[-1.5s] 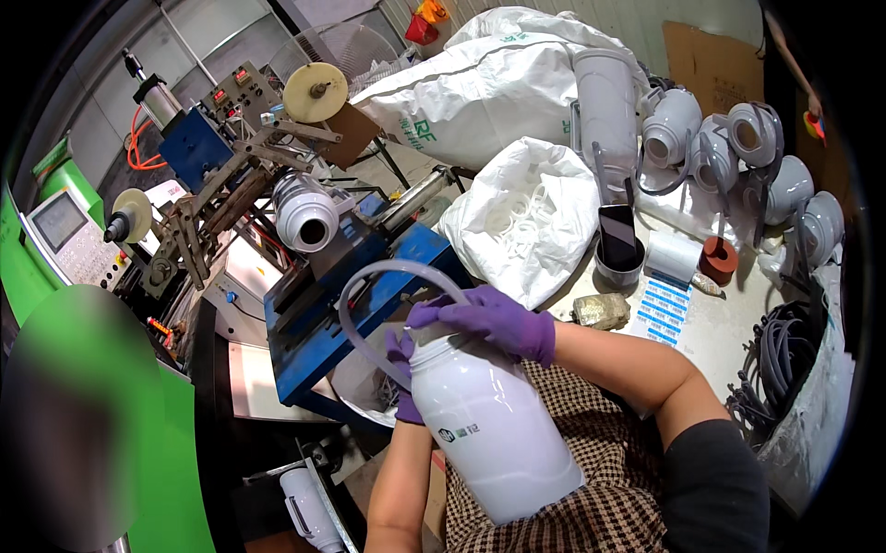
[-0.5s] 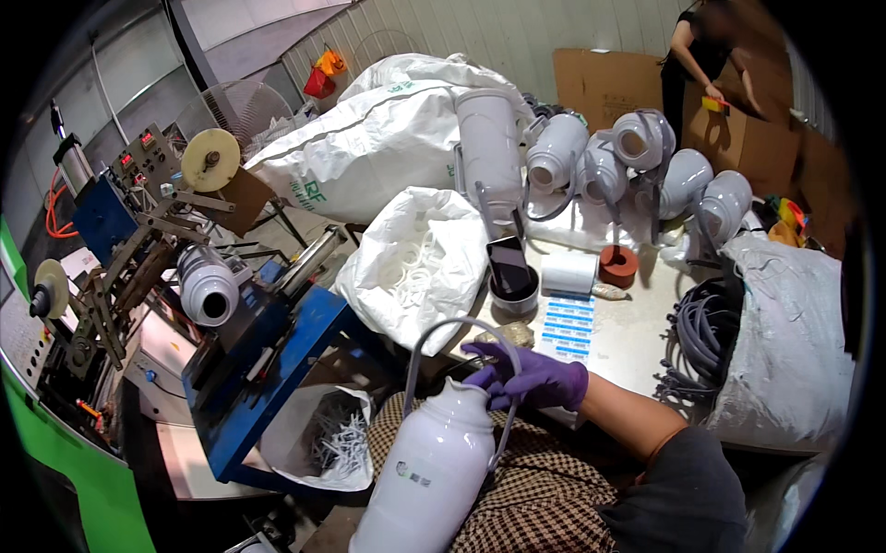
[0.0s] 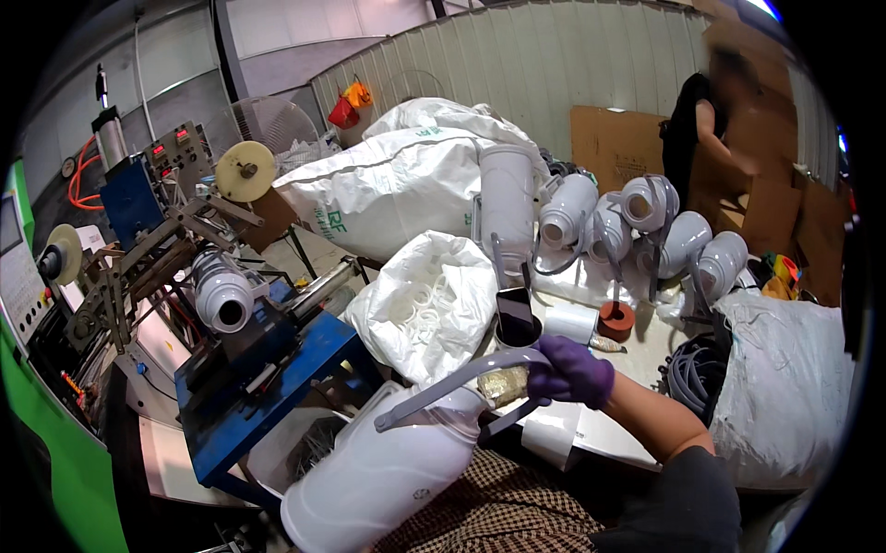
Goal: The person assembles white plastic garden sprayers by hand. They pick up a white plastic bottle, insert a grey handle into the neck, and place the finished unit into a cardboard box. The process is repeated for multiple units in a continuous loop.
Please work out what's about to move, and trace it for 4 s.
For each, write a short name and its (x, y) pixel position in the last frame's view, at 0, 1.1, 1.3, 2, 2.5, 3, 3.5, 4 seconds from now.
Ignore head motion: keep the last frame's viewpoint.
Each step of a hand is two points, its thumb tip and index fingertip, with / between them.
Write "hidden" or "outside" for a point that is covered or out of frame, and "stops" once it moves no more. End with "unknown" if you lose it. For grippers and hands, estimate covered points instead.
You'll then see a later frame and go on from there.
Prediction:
left hand: outside/(324, 550) (396, 525)/(397, 515) outside/(339, 546) outside outside outside outside outside/(327, 539)
right hand: (517, 363)/(513, 363) (557, 222)/(552, 198) (526, 322)/(515, 298) (482, 463)/(450, 463) (414, 531)/(371, 510) outside (346, 548)/(335, 535) outside

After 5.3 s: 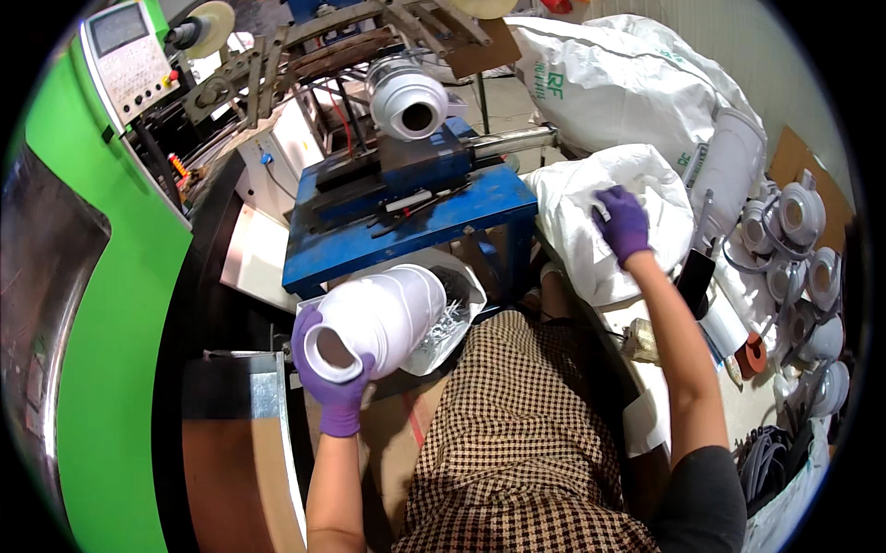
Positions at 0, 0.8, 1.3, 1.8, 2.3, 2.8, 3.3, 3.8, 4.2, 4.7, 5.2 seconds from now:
white plastic bottle: (377, 321) (386, 310) (377, 395) (400, 429) (398, 419) (395, 413) (432, 408) (586, 342) (578, 340) (581, 340) (568, 337)
small white plastic ring: hidden hidden hidden (458, 414) (484, 403) (438, 435) hidden hidden hidden hidden hidden
small blue and white sticker: hidden hidden hidden hidden hidden hidden hidden hidden (697, 383) (596, 278) (585, 270)
left hand: (375, 350)/(316, 314) (422, 334)/(426, 318) (399, 430)/(356, 405) (426, 442)/(399, 414) (439, 433)/(412, 399) (459, 431)/(441, 400) (469, 434)/(457, 409) (515, 454)/(539, 456) (512, 451)/(536, 455) (518, 447)/(543, 452) (502, 437)/(524, 430)
right hand: (594, 208)/(598, 197) (607, 232)/(614, 233) (602, 192)/(611, 196) (463, 420)/(453, 391) (476, 427)/(478, 413) (447, 448)/(441, 436) (460, 458)/(450, 450) (678, 394)/(688, 379) (679, 392)/(684, 390) (601, 273)/(604, 280) (591, 264)/(597, 250)

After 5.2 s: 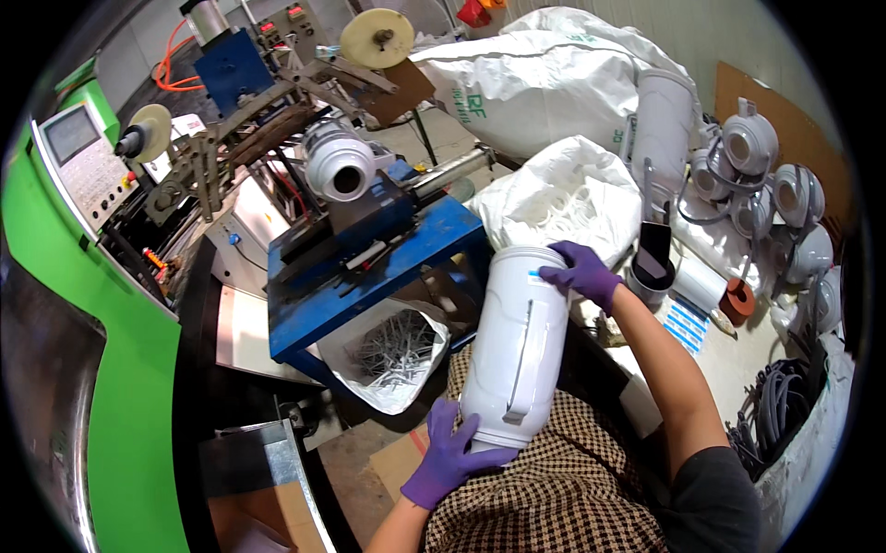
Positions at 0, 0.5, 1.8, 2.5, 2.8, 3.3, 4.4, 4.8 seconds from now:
white plastic bottle: (338, 162) (338, 162) (514, 422) (519, 422) (429, 389) (471, 403) (495, 406) (496, 413)
white plastic bottle: (516, 348) (377, 392) (336, 153) (333, 165) stops
grey curved handle: hidden hidden hidden hidden hidden (790, 362) (453, 216) (455, 227)
left hand: (499, 453)/(513, 441) (373, 491)/(350, 458) (360, 187)/(369, 169) (516, 392)/(509, 378) (332, 281)/(347, 273) (409, 291)/(430, 291) (401, 302)/(430, 292) (432, 296)/(446, 281)
right hand: (540, 270)/(545, 254) (386, 247)/(371, 205) (520, 417)/(541, 385) (569, 301)/(569, 278) (724, 360)/(732, 349) (785, 385)/(790, 382) (514, 246)/(497, 244) (551, 238)/(506, 268)

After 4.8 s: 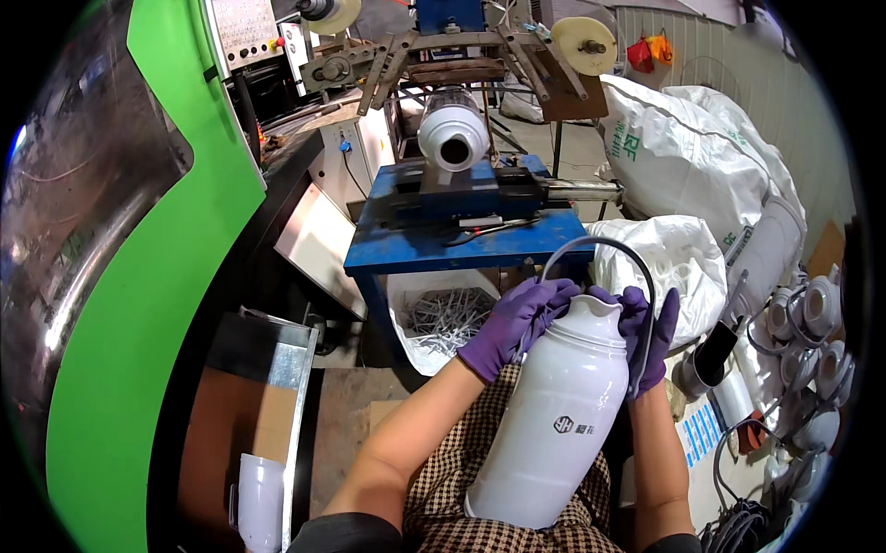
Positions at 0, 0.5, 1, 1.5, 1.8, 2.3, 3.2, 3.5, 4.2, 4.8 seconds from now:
white plastic bottle: (551, 415) (562, 419) (563, 421) (572, 425) (585, 424) (769, 343) hidden hidden hidden hidden
white plastic bottle: (260, 500) (260, 500) (260, 500) (260, 500) (260, 500) (260, 500) (260, 500) (265, 500) (271, 501) (292, 429)
grey curved handle: (602, 241) (612, 288) (551, 253) (470, 469) (613, 232) (738, 452) hidden hidden hidden hidden
left hand: (553, 287)/(567, 281) (533, 367)/(519, 358) (531, 293)/(558, 296) (543, 291)/(580, 304) (522, 265)/(564, 277) (482, 340)/(491, 330) (298, 486)/(303, 493) outside (272, 532)/(269, 532) (266, 429)/(239, 414)
right hand: (668, 292)/(628, 296) (592, 318)/(555, 282) (592, 323)/(574, 305) (582, 386)/(578, 376) (634, 286)/(611, 281) (801, 403)/(802, 372) unknown

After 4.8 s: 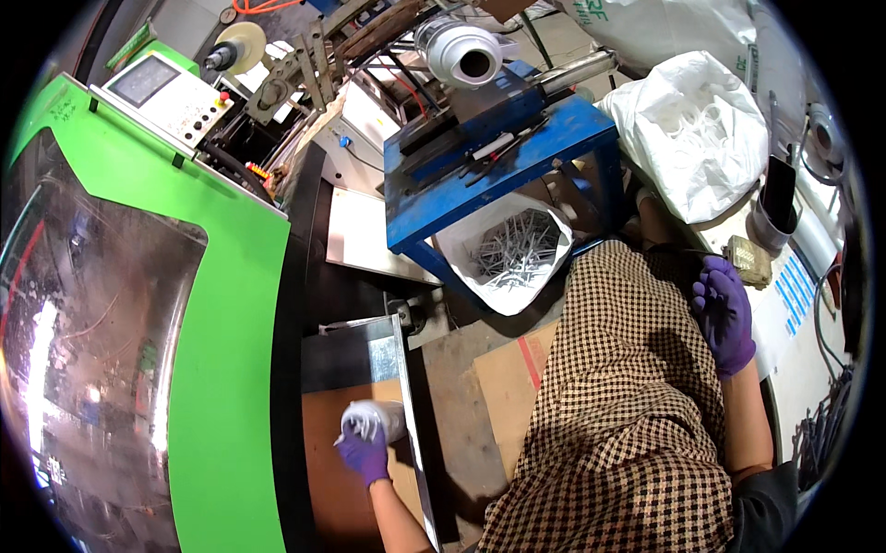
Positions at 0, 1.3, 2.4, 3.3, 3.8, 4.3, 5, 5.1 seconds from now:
white plastic bottle: (371, 423) (523, 365) (525, 299) (479, 306) (491, 357) (509, 359) (509, 349) (510, 338)
small white plastic ring: hidden hidden hidden hidden (708, 119) (531, 361) (547, 364) hidden
left hand: (379, 426)/(351, 423) (576, 403)/(552, 362) (578, 373)/(577, 338) (515, 357)/(459, 335) (518, 386)/(471, 356) (546, 379)/(515, 341) (575, 370)/(546, 322) (573, 371)/(553, 328)
right hand: (716, 271)/(707, 259) (569, 419)/(546, 389) (586, 364)/(582, 352) (698, 133)/(708, 129) (694, 132)/(703, 132) (547, 381)/(535, 365) (563, 378)/(553, 370) (561, 380)/(552, 371)

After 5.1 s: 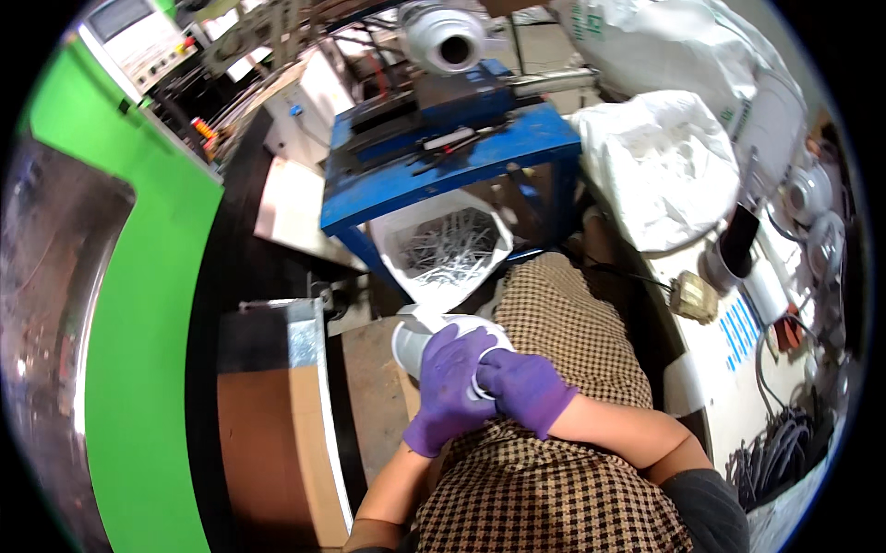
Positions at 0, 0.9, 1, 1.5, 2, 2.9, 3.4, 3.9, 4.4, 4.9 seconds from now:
white plastic bottle: (443, 36) (443, 36) (443, 36) (443, 36) (443, 36) (502, 118) (603, 332) (599, 337) (657, 346) (596, 313)
white plastic bottle: (446, 348) (631, 282) (628, 283) (624, 289) (634, 285) (330, 249) (457, 23) (534, 7) stops
grey curved handle: (760, 357) (760, 357) (760, 357) (760, 357) (760, 357) (760, 357) (760, 357) (760, 357) (760, 357) (788, 315)
small blue and white sticker: hidden (728, 358) (730, 358) (653, 227) (644, 222) hidden hidden hidden hidden hidden
left hand: (507, 384)/(490, 339) (559, 398)/(588, 406) (559, 398)/(584, 407) (560, 399)/(587, 411) (555, 393)/(583, 397) (328, 371)/(299, 336) (461, 87)/(478, 51) (561, 100)/(562, 61) (629, 307)/(659, 262) (569, 215)/(563, 181)
right hand: (492, 391)/(483, 382) (720, 364)/(728, 359) (720, 366)/(727, 361) (659, 226)/(656, 229) (644, 226)/(660, 193) (547, 212)/(569, 195) (614, 292)/(633, 274) (579, 295)/(584, 250) (640, 235)/(641, 221) (758, 326)/(762, 308)

